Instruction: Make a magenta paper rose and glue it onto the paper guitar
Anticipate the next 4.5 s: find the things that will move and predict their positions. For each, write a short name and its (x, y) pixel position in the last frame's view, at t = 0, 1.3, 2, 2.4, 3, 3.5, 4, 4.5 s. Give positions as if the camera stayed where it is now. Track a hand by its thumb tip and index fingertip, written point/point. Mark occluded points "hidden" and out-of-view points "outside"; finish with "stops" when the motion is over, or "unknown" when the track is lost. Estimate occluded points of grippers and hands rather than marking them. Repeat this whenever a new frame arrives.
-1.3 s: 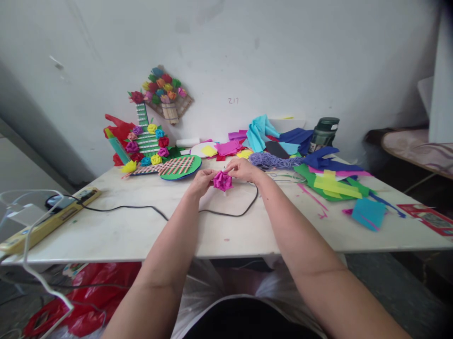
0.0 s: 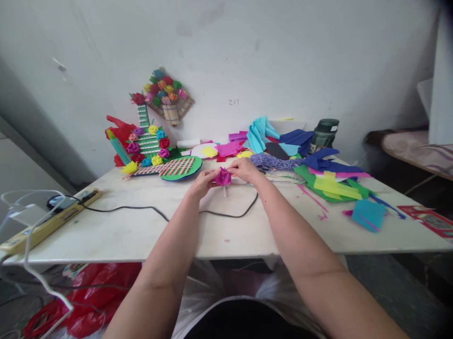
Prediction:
magenta paper rose: (222, 178) (218, 173) (211, 170) (210, 171) (214, 176) (215, 177) stops
left hand: (221, 171)/(223, 173) (221, 175)/(217, 168) (215, 171)/(212, 165) (214, 172)/(212, 166) (220, 178)/(219, 168) (221, 180)/(221, 168) (221, 180)/(222, 169) (222, 182)/(223, 171)
right hand: (228, 170)/(225, 171) (225, 169)/(221, 168) (231, 172)/(225, 170) (235, 171)/(239, 176) (234, 170)/(241, 177) (235, 172)/(242, 178) (234, 172)/(240, 178) (232, 173)/(235, 178)

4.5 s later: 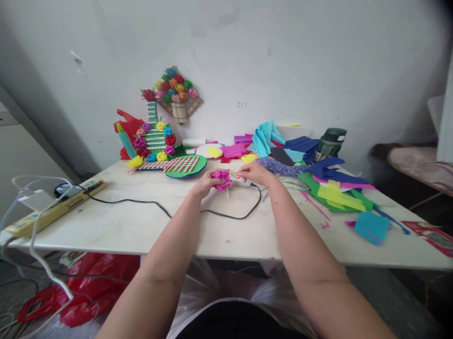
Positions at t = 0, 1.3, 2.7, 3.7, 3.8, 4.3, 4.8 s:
right hand: (237, 175)/(239, 180) (228, 176)/(229, 175) (230, 173)/(226, 172) stops

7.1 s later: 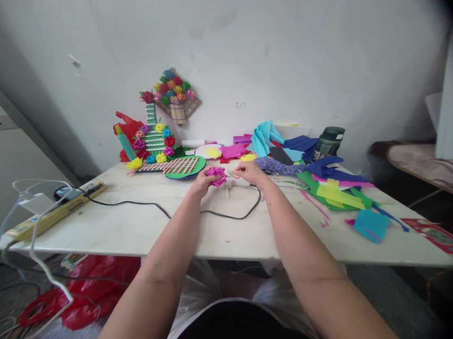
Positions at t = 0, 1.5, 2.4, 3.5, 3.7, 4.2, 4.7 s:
right hand: (233, 173)/(233, 175) (230, 173)/(232, 179) (230, 174)/(231, 178) (230, 174)/(228, 173) (231, 174)/(226, 170) (230, 175)/(223, 173) (235, 171)/(234, 174)

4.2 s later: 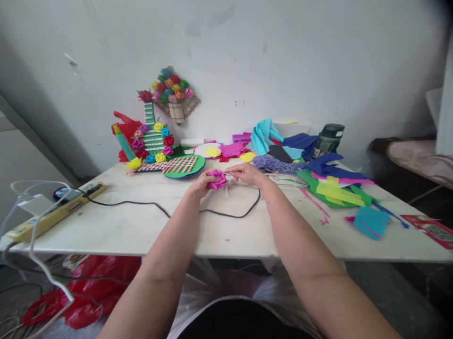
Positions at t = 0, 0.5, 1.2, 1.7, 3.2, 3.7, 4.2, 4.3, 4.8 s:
magenta paper rose: (217, 179) (216, 174) (223, 171) (228, 183) (223, 175) stops
left hand: (220, 181)/(220, 174) (223, 177)/(219, 169) (226, 172)/(219, 162) (224, 174)/(227, 171) (226, 172)/(223, 167) (222, 170)/(218, 167) stops
right hand: (230, 174)/(223, 172) (234, 170)/(234, 173) (230, 172)/(228, 172) (233, 177)/(230, 176) (229, 166)/(230, 166) (234, 167)/(236, 172) stops

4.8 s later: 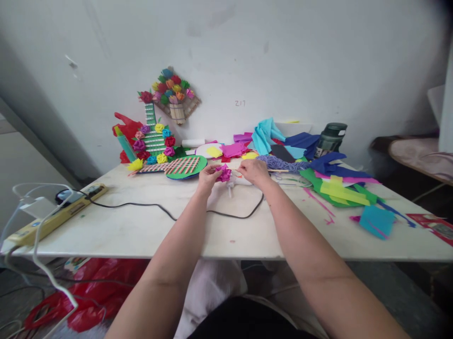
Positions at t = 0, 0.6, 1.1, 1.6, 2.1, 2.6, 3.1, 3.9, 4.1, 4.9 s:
thin wooden stick: (235, 170) (235, 170) (235, 171) (235, 172) (235, 172) (235, 172) (235, 171) (231, 169) (229, 165) (230, 161)
left hand: (227, 170)/(221, 167) (227, 170)/(222, 168) (228, 171)/(223, 168) (228, 173)/(225, 170) (229, 174)/(226, 172) (228, 174)/(226, 173) (224, 172)/(220, 171) (216, 170)/(216, 167) (218, 171)/(215, 167) (227, 170)/(219, 163)

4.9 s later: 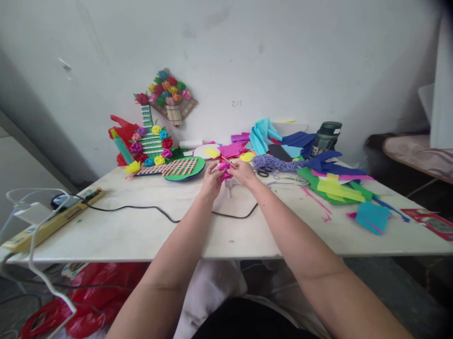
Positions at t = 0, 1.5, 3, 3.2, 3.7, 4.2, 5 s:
magenta paper rose: (224, 169) (218, 172) (223, 177) (223, 178) (223, 181) stops
thin wooden stick: (228, 162) (234, 169) (231, 169) (230, 170) (229, 171) stops
left hand: (225, 171)/(217, 164) (218, 172)/(214, 161) (222, 177)/(224, 169) (222, 178)/(224, 172) (223, 180)/(225, 174) (223, 175)/(224, 174) (226, 176)/(226, 179)
right hand: (228, 170)/(229, 171) (236, 168)/(238, 173) (234, 172)/(227, 166) (234, 173)/(225, 168) (233, 174)/(225, 170) (231, 175)/(223, 173) (230, 175)/(228, 175)

